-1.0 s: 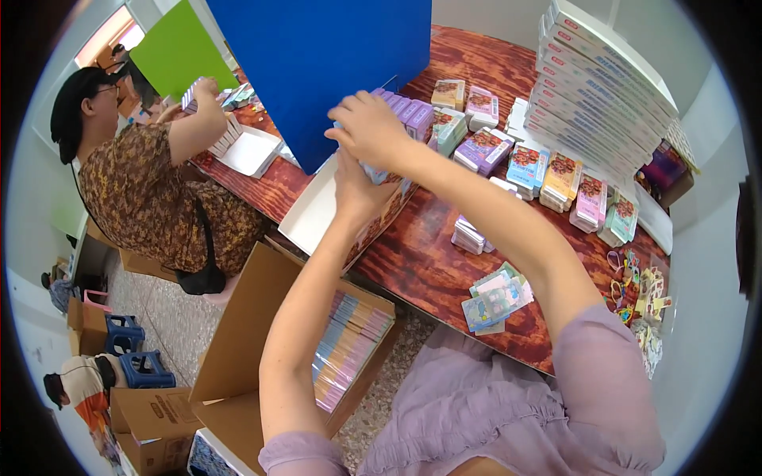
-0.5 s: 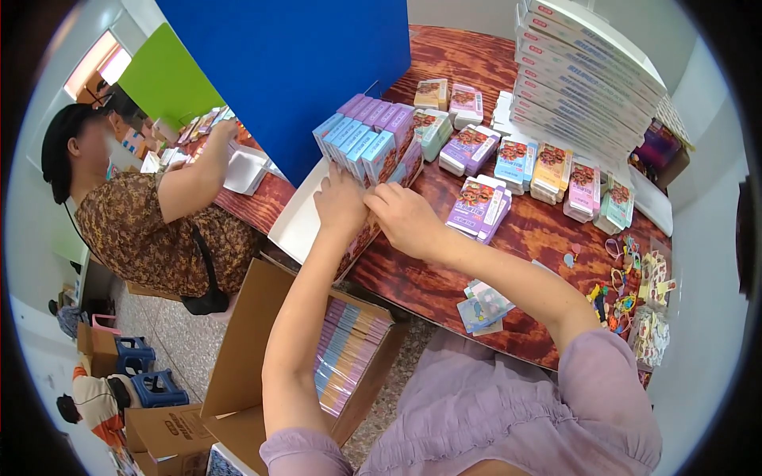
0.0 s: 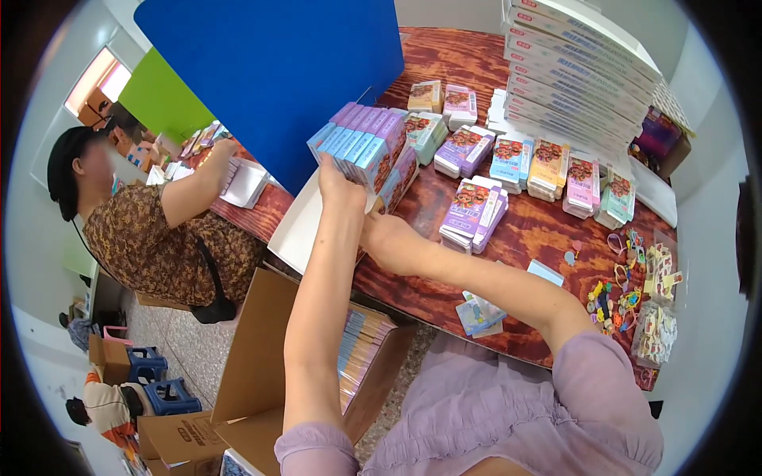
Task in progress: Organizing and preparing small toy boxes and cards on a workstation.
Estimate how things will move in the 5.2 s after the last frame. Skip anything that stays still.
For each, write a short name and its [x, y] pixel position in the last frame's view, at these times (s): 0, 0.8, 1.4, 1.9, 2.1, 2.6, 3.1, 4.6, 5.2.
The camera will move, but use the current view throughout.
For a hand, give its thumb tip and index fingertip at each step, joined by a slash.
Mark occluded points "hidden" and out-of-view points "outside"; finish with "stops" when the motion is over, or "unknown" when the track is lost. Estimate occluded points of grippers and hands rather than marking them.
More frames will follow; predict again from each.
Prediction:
bunch of light blue toy boxes: [350, 152] [357, 152] [345, 145] [366, 151] stops
loose pile of picture cards: [481, 314] [481, 314] [481, 314] [513, 298] [513, 291] [573, 285] [565, 289] stops
bunch of flat orange toy boxes: [548, 164] [548, 164] [548, 164] [548, 164] [548, 164] [548, 164] [548, 164] [543, 160] [528, 140]
left hand: [319, 147]/[339, 141] [327, 136]/[296, 142] [323, 138]/[286, 145] [472, 285]/[473, 257] [500, 315]/[486, 273] [562, 294]/[553, 262] [523, 192]/[521, 181] [544, 179]/[517, 133] [534, 152]/[500, 130]
right hand: [365, 243]/[357, 235] [374, 243]/[366, 241] [359, 244]/[350, 235] [491, 329]/[492, 316] [545, 344]/[547, 338] [562, 359]/[565, 353] [555, 361]/[557, 351] stops

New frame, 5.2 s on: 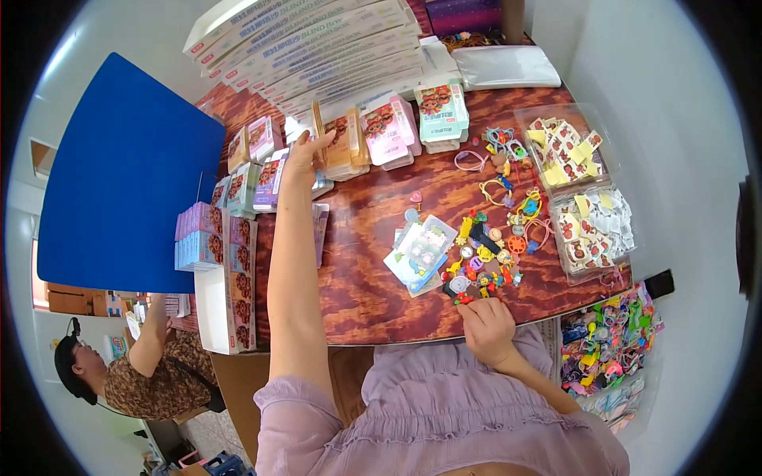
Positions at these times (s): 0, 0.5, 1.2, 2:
bunch of flat orange toy boxes: [319, 131] [303, 126] [356, 292] [353, 305]
flat orange toy box: [343, 140] [343, 140] [343, 140] [322, 128]
left hand: [333, 135]/[308, 133] [319, 144]/[304, 129] [372, 305]/[335, 267] [342, 144]/[304, 135]

